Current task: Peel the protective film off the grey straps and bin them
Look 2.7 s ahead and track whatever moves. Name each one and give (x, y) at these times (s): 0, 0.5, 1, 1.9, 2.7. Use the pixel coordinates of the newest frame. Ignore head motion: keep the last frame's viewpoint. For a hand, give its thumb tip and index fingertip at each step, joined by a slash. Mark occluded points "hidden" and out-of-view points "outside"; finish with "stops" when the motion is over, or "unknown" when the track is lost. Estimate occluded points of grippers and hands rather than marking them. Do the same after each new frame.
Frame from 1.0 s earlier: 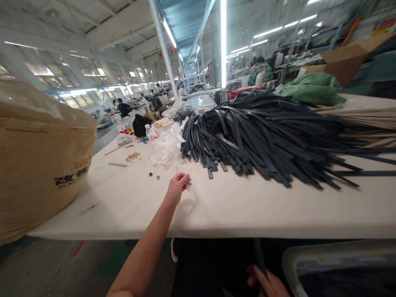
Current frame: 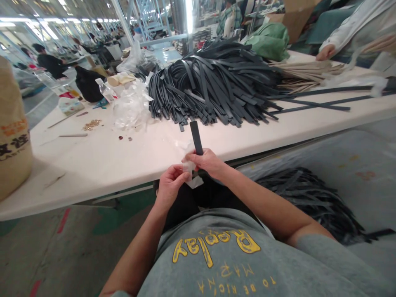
dark grey strap: (197, 142) (212, 156) (200, 147) (213, 181) (224, 193)
clear plastic film sleeve: (189, 165) (188, 161) (181, 156) (181, 149) (182, 148)
left hand: (189, 174)/(186, 171) (197, 184)/(195, 183) (200, 184)/(202, 184) (204, 166)/(203, 169) (207, 176)/(208, 177)
right hand: (183, 157)/(184, 161) (176, 131)/(177, 132) (166, 122)/(168, 128) (210, 187)/(215, 205) (232, 199)/(231, 211)

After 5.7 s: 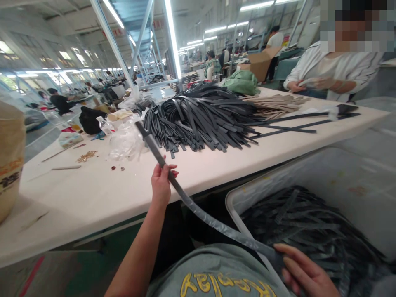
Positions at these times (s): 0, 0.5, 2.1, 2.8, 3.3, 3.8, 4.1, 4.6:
dark grey strap: (204, 216) (231, 235) hidden hidden hidden hidden hidden hidden
clear plastic film sleeve: (204, 216) (229, 243) hidden hidden hidden hidden hidden hidden
clear plastic film sleeve: hidden hidden hidden (132, 149) (154, 164) (157, 193) (146, 190) (155, 180)
left hand: (169, 165)/(168, 159) (220, 217)/(225, 215) (192, 184)/(192, 175) (141, 152)/(139, 154) (153, 172)/(158, 174) (140, 192)/(143, 199) (105, 174)/(118, 175) (174, 201)/(178, 202)
right hand: (288, 253)/(276, 249) (258, 192)/(250, 193) (261, 170)/(260, 158) (202, 164)/(201, 163) (202, 163)/(199, 163) (172, 189)/(167, 191) (154, 206)/(153, 221) (151, 179)/(147, 189)

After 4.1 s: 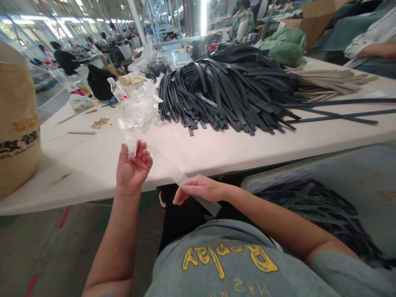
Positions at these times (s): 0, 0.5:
clear plastic film sleeve: (170, 167) (178, 158)
left hand: (125, 145)/(139, 148) (199, 182)/(200, 183)
right hand: (181, 186)/(178, 200) (176, 157)/(170, 167)

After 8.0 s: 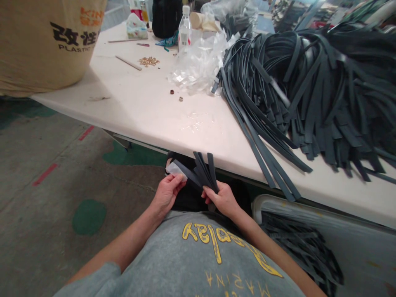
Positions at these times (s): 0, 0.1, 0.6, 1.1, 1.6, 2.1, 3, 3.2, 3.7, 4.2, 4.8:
clear plastic film sleeve: (176, 171) (175, 169) (167, 167) (163, 167) (153, 165) (161, 169) (179, 174) (177, 176) (191, 185) (188, 194) (203, 232)
bunch of dark grey straps: (206, 173) (201, 173) (207, 185) (201, 177) (198, 179) (194, 177) (189, 170) (201, 177) (216, 179) (251, 209) (318, 185)
dark grey strap: (190, 175) (186, 172) (188, 181) (185, 180) (183, 181) (182, 179) (184, 177) (186, 181) (193, 188) (188, 194) (203, 232)
left hand: (184, 177)/(182, 178) (183, 175)/(181, 177) (171, 167)/(171, 169) (173, 172)/(171, 176) (170, 173)/(169, 176) (181, 177)/(179, 182) (188, 179)/(185, 182) (180, 176)/(176, 179) (188, 185)/(187, 187) (156, 166)/(165, 165) (206, 186)/(210, 181)
right hand: (202, 188)/(205, 194) (200, 188)/(203, 192) (208, 198)/(213, 207) (203, 191)/(205, 199) (200, 190)/(202, 197) (200, 186)/(201, 193) (198, 183)/(198, 188) (204, 188)/(204, 195) (210, 188)/(204, 181) (225, 222)/(220, 223) (280, 195)/(266, 187)

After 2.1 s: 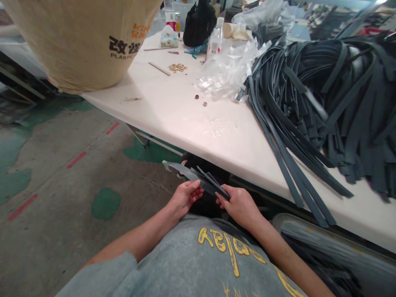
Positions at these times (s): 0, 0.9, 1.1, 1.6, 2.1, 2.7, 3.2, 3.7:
clear plastic film sleeve: (181, 170) (197, 178) (195, 179) (209, 191) (205, 199) (222, 240) outside outside
bunch of dark grey straps: (212, 182) (207, 175) (219, 184) (237, 188) (277, 227) (369, 215) outside hidden
dark grey strap: (199, 182) (202, 181) (204, 186) (212, 194) (205, 199) (222, 240) outside outside
left hand: (199, 181)/(196, 185) (206, 184)/(202, 186) (198, 179)/(194, 182) (206, 189)/(204, 191) (174, 166)/(183, 166) (227, 194)/(230, 190) outside/(327, 294) outside
right hand: (217, 193)/(218, 201) (215, 189)/(214, 194) (221, 196)/(221, 203) (229, 197)/(224, 188) (246, 235)/(239, 235) (317, 217)/(298, 206) outside/(380, 284) unknown

